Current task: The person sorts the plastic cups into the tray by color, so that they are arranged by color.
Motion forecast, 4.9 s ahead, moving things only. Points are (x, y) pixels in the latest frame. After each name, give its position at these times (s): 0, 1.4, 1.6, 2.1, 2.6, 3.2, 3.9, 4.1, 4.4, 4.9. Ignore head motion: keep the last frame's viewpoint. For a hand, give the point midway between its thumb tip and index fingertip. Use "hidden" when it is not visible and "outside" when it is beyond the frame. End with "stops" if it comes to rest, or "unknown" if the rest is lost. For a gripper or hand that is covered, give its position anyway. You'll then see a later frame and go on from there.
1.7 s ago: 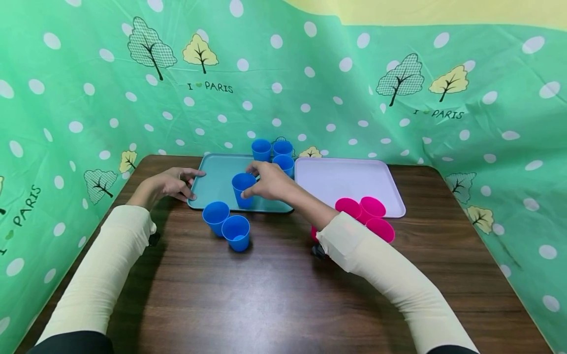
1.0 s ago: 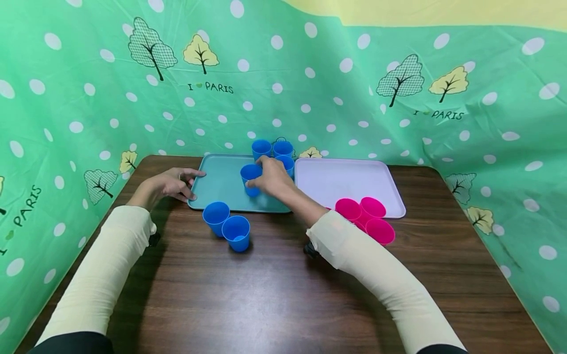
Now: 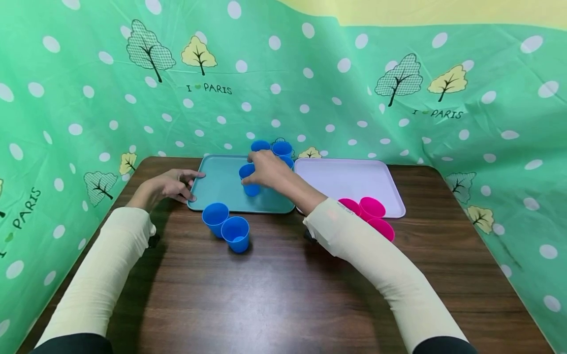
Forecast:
blue plastic cup: (251, 180) (260, 171) stops
right hand: (252, 171) (262, 165) (261, 167) (252, 170) (242, 180) (233, 195) (213, 210) stops

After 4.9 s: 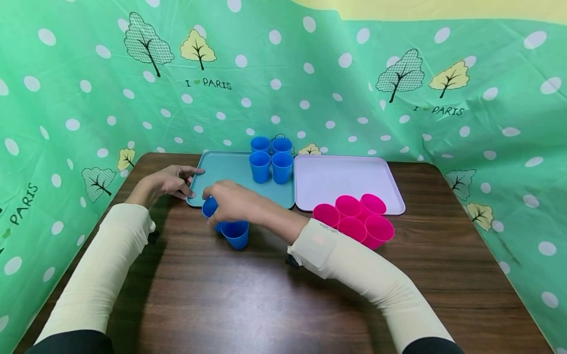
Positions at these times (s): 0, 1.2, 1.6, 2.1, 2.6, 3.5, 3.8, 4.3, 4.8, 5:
blue plastic cup: (214, 214) (255, 189) stops
blue plastic cup: (236, 233) (236, 233) (236, 233) (236, 233) (236, 233) (235, 230) (234, 231) (242, 227) (256, 221) (260, 217)
right hand: (212, 212) (251, 184) (255, 183) (255, 181) (245, 190) (233, 226) (235, 230) (243, 226) (257, 218) (262, 214)

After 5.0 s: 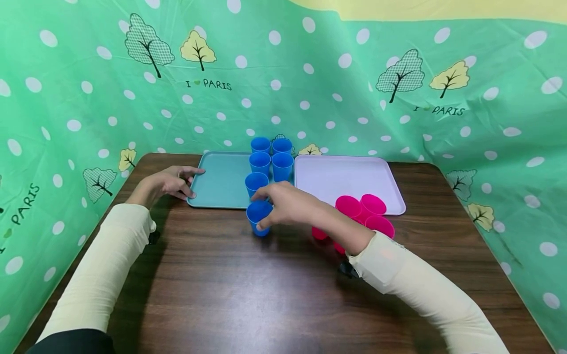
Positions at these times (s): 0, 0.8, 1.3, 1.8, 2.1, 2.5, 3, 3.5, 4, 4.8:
blue plastic cup: (260, 217) (281, 206) (286, 191) (283, 190) stops
left hand: (206, 184) (206, 184) (206, 184) (206, 184) (206, 184) (206, 184) (206, 184) (206, 184) (205, 178) (200, 175)
right hand: (262, 214) (285, 201) (292, 187) (288, 185) (288, 183) (290, 182) (293, 180) (305, 180) (323, 183) (379, 178)

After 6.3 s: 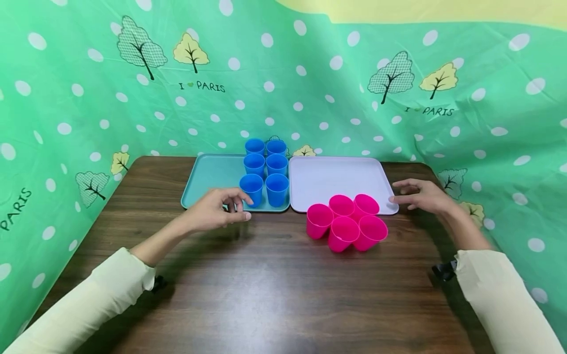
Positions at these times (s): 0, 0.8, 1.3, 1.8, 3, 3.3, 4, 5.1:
pink plastic cup: (319, 221) (319, 221) (319, 221) (319, 221) (318, 220) (316, 220) (314, 207) (321, 183)
left hand: (258, 213) (273, 218) (291, 218) (310, 216) (332, 217) (330, 217) (327, 204) (333, 176)
right hand: (403, 193) (393, 184) stops

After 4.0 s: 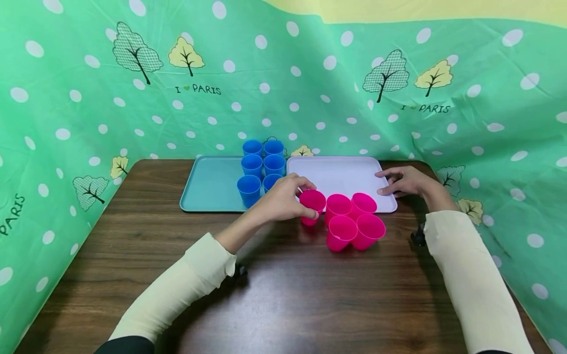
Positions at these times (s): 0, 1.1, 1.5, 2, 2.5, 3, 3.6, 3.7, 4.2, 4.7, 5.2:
pink plastic cup: (311, 206) (318, 183) (320, 177) (319, 171) (318, 164) stops
left hand: (324, 204) (330, 176) (327, 171) (327, 177) (325, 178) (324, 173) (322, 170) (321, 169) (325, 173) (337, 178) (351, 186)

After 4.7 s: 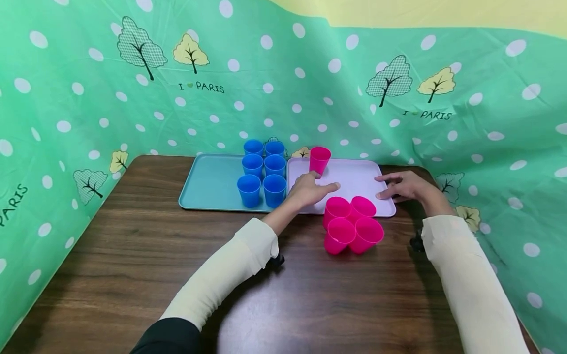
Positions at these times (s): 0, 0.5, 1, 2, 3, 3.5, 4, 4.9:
pink plastic cup: (362, 208) (362, 208) (362, 208) (363, 208) (357, 189) (350, 176) (352, 169) (347, 162)
left hand: (337, 181) (351, 189) (371, 201) (379, 207) (373, 182) (364, 173) (363, 168) (359, 162)

